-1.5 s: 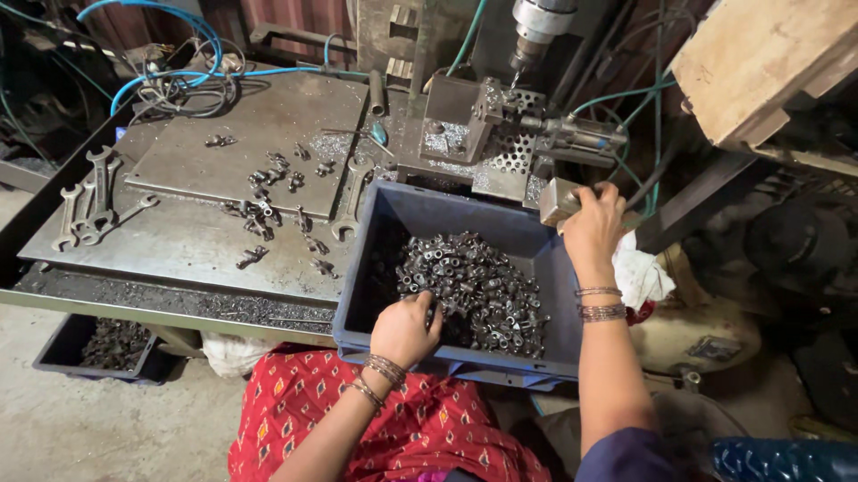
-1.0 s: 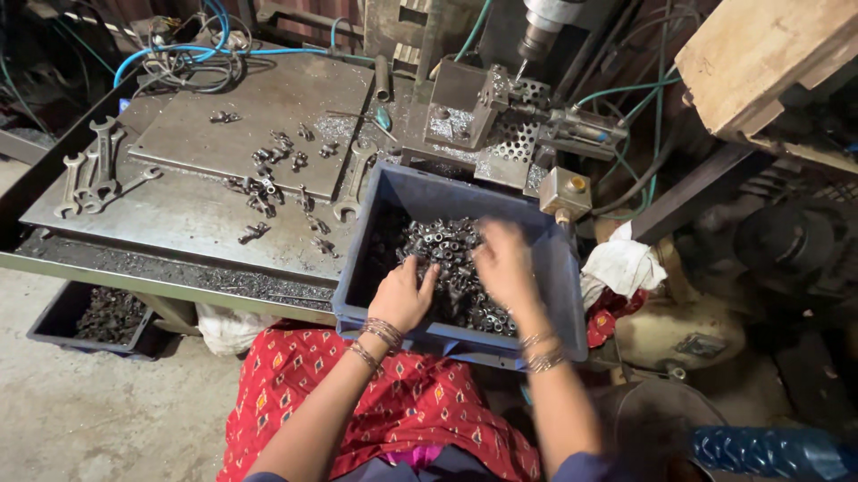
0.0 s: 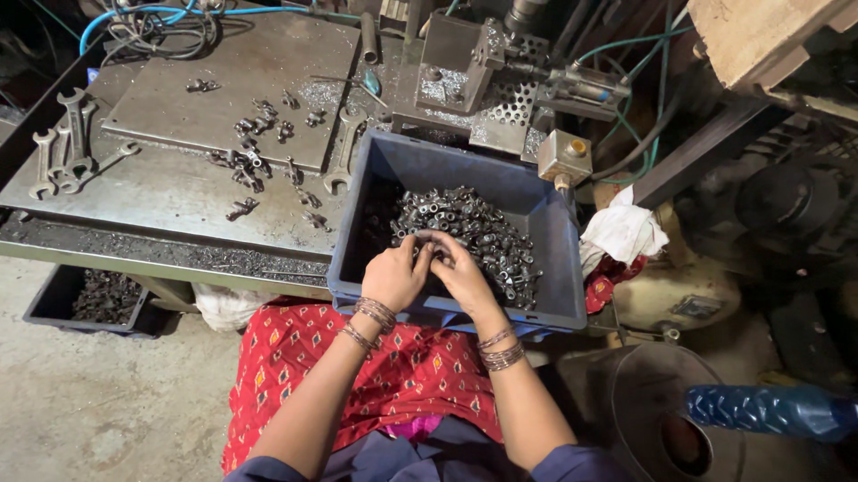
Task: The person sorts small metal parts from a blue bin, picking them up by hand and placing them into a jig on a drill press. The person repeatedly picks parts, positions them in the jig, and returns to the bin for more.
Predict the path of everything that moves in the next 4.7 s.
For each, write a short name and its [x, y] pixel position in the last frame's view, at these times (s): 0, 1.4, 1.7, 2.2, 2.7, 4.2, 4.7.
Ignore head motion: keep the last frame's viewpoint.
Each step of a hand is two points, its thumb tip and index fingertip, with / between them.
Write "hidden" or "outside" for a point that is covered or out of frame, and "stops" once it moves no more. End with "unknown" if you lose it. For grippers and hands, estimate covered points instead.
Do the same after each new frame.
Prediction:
handful of small metal parts: [429, 249] [431, 248] [434, 246] [439, 245] [440, 244] [446, 243] [449, 245]
left hand: [429, 249]/[414, 249] [442, 249]/[424, 256] [445, 247]/[426, 256] [451, 246]/[434, 250] [452, 243]/[436, 249] [458, 241]/[442, 248] [460, 244]/[444, 252]
right hand: [428, 261]/[422, 237] [833, 251]/outside [759, 139]/[795, 109] [810, 70]/outside outside outside outside

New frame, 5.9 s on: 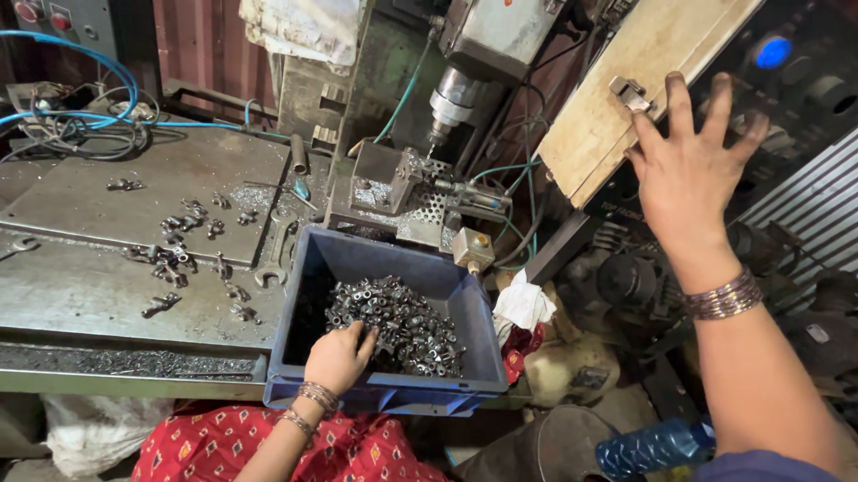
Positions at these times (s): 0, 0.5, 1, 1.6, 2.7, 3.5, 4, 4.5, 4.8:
control panel door with buttons: [764, 120] [678, 178] stops
handful of small metal parts: [365, 335] [363, 334] [346, 334] [420, 242] [419, 213] [419, 203] hidden hidden hidden
left hand: [376, 332]/[358, 340] [373, 332]/[360, 335] [340, 329]/[336, 316] [360, 354]/[343, 336] [354, 356]/[339, 364] [356, 357]/[340, 367] [358, 353]/[342, 365] [355, 347]/[340, 358] [303, 330]/[304, 323]
right hand: [638, 162]/[647, 129] [496, 283]/[495, 254] [353, 348]/[342, 323] [420, 220]/[413, 225] [422, 190]/[416, 187] [431, 181]/[417, 183] [474, 275]/[476, 257] [470, 281]/[470, 256] [402, 365]/[397, 345]

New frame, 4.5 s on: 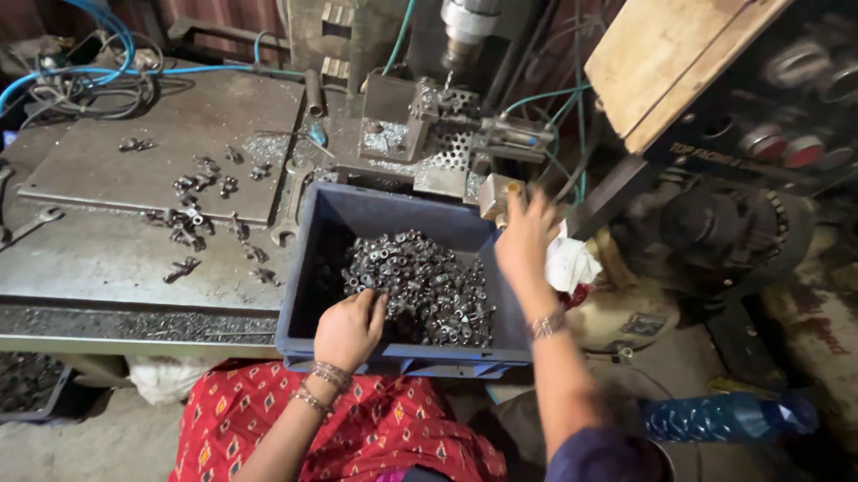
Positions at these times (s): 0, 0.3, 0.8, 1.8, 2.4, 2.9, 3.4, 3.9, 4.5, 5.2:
handful of small metal levers: [260, 265] [260, 265] [260, 265] [260, 265] [260, 265] [260, 265] [263, 272] [214, 260] [220, 310] [314, 290]
left hand: [385, 298]/[371, 309] [331, 282]/[332, 274] [236, 266]/[186, 243] [345, 290]/[349, 267] [430, 361]/[428, 310] [226, 264]/[218, 253] [276, 269]/[266, 258] [238, 228]/[241, 248] [237, 289]/[228, 301] [342, 285]/[329, 286]
right hand: [509, 225]/[509, 197] [435, 316]/[429, 295] [422, 319]/[422, 311] [421, 312]/[423, 304] [450, 309]/[441, 301] [422, 311]/[434, 306] [422, 316]/[437, 309] [411, 309]/[425, 307] [416, 304]/[427, 300] [469, 111]/[459, 122]

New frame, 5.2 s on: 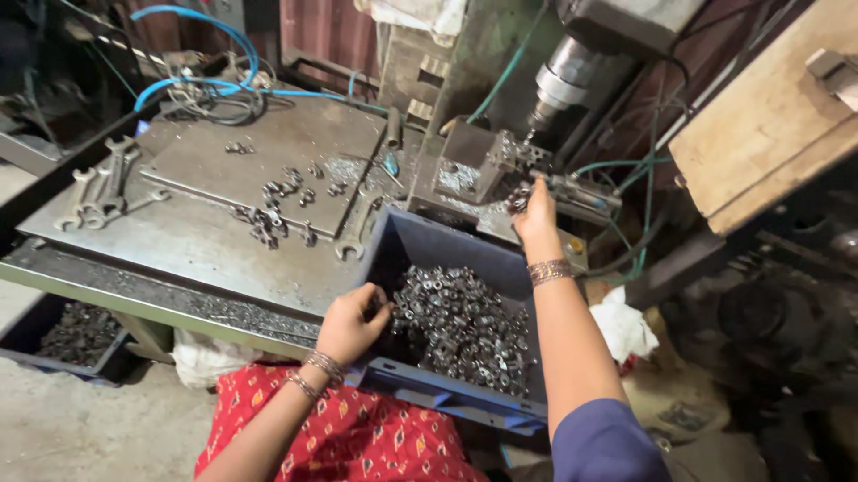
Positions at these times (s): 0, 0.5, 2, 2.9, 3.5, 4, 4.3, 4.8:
handful of small metal levers: [373, 307] [376, 305] [374, 310] [434, 309] [491, 341] [489, 372] [507, 391] [511, 395]
pile of small metal levers: [268, 218] [268, 218] [268, 218] [268, 218] [268, 218] [261, 217] [287, 242] [286, 254]
small metal lever pair: [239, 147] [239, 147] [239, 147] [239, 147] [239, 147] [239, 147] [239, 147] [237, 167]
left hand: [391, 308]/[379, 306] [393, 308]/[382, 305] [392, 308]/[379, 305] [430, 290]/[417, 277] [271, 248]/[262, 241] [262, 217]/[250, 209] [306, 252]/[291, 237] [274, 168]/[244, 155]
right hand: [537, 167]/[525, 175] [534, 159]/[528, 171] [580, 266]/[588, 249] [467, 311]/[448, 299] [484, 347]/[483, 326] [481, 377]/[485, 360] [500, 397]/[504, 383] unknown

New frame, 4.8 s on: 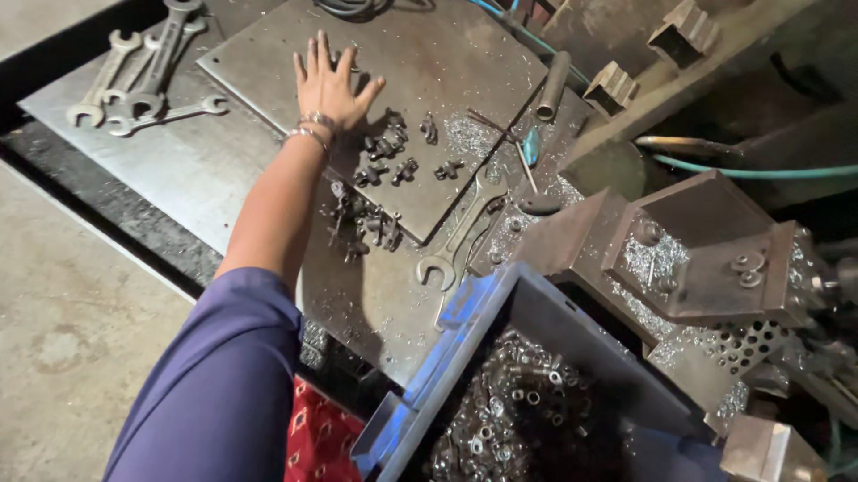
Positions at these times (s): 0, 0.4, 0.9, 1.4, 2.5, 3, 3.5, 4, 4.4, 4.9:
handful of small metal levers: [558, 459] [560, 464] [562, 469] [557, 469] [560, 478] [553, 461] [554, 414] [585, 361] [581, 361] [619, 315]
pile of small metal levers: [362, 214] [362, 214] [364, 194] [355, 241] [360, 225] stops
small metal lever pair: [343, 67] [436, 145] hidden hidden hidden hidden hidden hidden hidden hidden
left hand: [388, 79]/[357, 46] [457, 165]/[450, 123] [417, 231]/[432, 217] [408, 175]/[408, 158] [496, 185]/[508, 180] [480, 159]/[478, 147] [470, 365]/[489, 336] [458, 345]/[473, 317] [443, 363]/[465, 333] [440, 376]/[462, 347]

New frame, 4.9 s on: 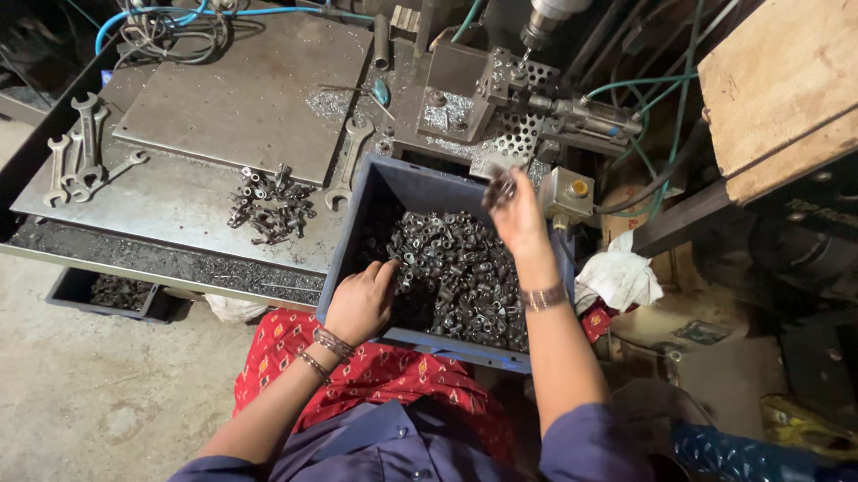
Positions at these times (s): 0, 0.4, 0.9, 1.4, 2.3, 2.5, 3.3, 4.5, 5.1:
handful of small metal levers: [499, 187] [514, 113] [519, 181] [511, 184] [519, 117] hidden hidden hidden hidden
left hand: [388, 290]/[393, 261] [390, 285]/[390, 259] [392, 290]/[394, 261] [391, 294]/[395, 264] [394, 292]/[392, 260] [393, 294]/[393, 264] [396, 293]/[396, 267] [311, 229]/[313, 208] [316, 204]/[319, 198]
right hand: [511, 169]/[503, 173] [523, 87]/[520, 91] [525, 156]/[524, 157] [521, 165]/[509, 164] [528, 99]/[525, 92] [543, 151]/[558, 120] [575, 224]/[573, 191] [446, 314]/[452, 300] [445, 314]/[452, 299]

